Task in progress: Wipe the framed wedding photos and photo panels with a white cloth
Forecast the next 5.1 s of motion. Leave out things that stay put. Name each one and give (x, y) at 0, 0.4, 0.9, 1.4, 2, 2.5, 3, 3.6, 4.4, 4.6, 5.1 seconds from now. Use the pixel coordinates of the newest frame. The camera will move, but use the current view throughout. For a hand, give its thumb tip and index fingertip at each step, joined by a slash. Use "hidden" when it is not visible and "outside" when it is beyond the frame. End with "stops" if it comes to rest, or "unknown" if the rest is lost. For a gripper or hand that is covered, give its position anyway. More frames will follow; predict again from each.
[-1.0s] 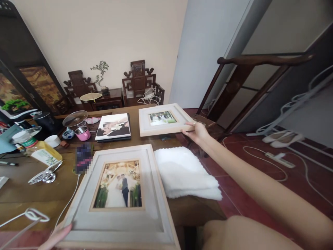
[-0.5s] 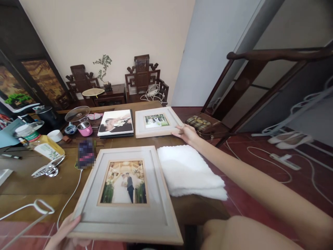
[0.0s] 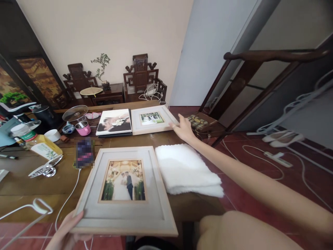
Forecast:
framed wedding photo with golden backdrop: hidden (128, 177) (148, 167) (147, 165) (146, 164) (147, 164) (148, 164) (147, 162) (147, 160) stops
white cloth: (187, 170) (184, 165) (203, 139) (194, 108) (172, 136) (168, 131) (168, 134) (165, 176) (169, 147) (172, 175) (168, 129)
right hand: (169, 125)/(173, 117) (190, 185)/(168, 170) (216, 133)/(221, 126) (208, 119)/(194, 118) (173, 137)/(168, 136) (171, 140)/(163, 138) (169, 151)/(158, 146) (172, 201)/(154, 199) (172, 163)/(157, 162) (176, 200)/(160, 199) (174, 144)/(159, 139)

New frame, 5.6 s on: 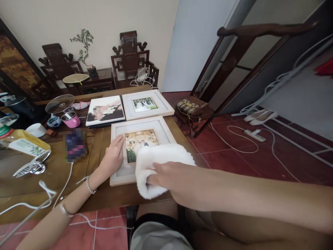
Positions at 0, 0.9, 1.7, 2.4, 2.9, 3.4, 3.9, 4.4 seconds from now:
white cloth: (160, 162) (166, 150) (157, 118) (157, 129) (161, 122) (157, 122) (153, 122) (169, 141)
right hand: (174, 183)/(156, 190) (173, 170)/(161, 175) (163, 129)/(151, 128) (174, 136)/(158, 137) (163, 138)/(153, 138) unknown

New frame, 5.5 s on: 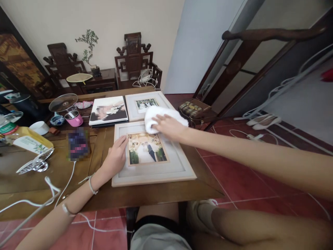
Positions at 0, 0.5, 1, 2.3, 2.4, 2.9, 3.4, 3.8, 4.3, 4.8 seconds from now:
white cloth: (163, 117) (161, 169) (167, 105) (171, 157) (171, 165) (163, 116) (168, 165) (163, 125) (159, 131) (157, 131)
right hand: (164, 128)/(154, 126) (168, 195)/(155, 197) (177, 118)/(162, 115) unknown

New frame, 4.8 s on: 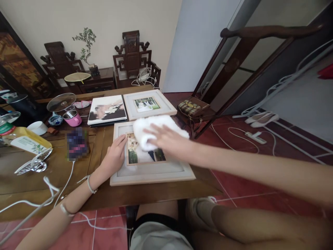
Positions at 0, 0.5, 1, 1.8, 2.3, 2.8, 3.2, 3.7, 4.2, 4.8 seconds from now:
framed wedding photo with golden backdrop: (145, 151) (146, 147) (146, 147) (144, 144) (146, 147) (144, 141) (145, 148) stops
white cloth: (156, 129) (157, 121) (167, 112) (159, 115) (155, 117) (150, 165) (160, 112) (152, 172) (159, 114) (151, 171)
right hand: (166, 143)/(147, 142) (161, 137)/(151, 137) (172, 122)/(163, 121) unknown

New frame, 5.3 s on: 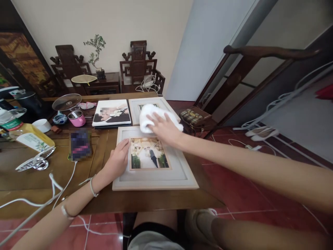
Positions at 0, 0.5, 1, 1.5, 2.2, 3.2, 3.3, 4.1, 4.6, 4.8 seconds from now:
white cloth: (156, 117) (151, 144) (149, 153) (178, 141) (138, 127) (183, 158) (181, 155) (180, 157) (174, 135) (172, 126)
left hand: (127, 151)/(133, 144) (128, 150)/(133, 141) (127, 145)/(131, 138) (134, 155)/(134, 144) (134, 153)/(136, 148) (127, 155)/(133, 143) stops
right hand: (159, 133)/(146, 129) (150, 167)/(138, 161) (148, 183)/(133, 174) (177, 137)/(167, 143) (142, 140)/(131, 138) (191, 174)/(183, 183) (189, 171)/(176, 177) (182, 180)/(171, 179) (174, 150)/(161, 147) (171, 140)/(162, 139)

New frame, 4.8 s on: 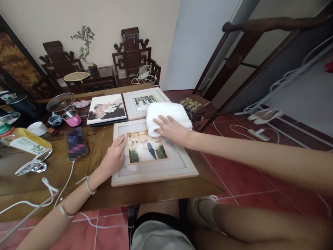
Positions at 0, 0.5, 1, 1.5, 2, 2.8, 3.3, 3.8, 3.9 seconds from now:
framed wedding photo with golden backdrop: (147, 147) (146, 146) (146, 146) (147, 147) (146, 150) (144, 151) (142, 136) (146, 147) (146, 147)
white cloth: (166, 117) (177, 151) (169, 141) (163, 131) (146, 124) (139, 124) (146, 156) (147, 96) (140, 87)
left hand: (123, 148)/(129, 138) (123, 148)/(128, 138) (124, 148)/(129, 138) (124, 148)/(129, 138) (125, 147)/(128, 138) (124, 145)/(121, 130) (126, 148)/(125, 133) (128, 150)/(129, 138) (128, 150)/(129, 139)
right hand: (166, 131)/(157, 132) (178, 178)/(171, 181) unknown

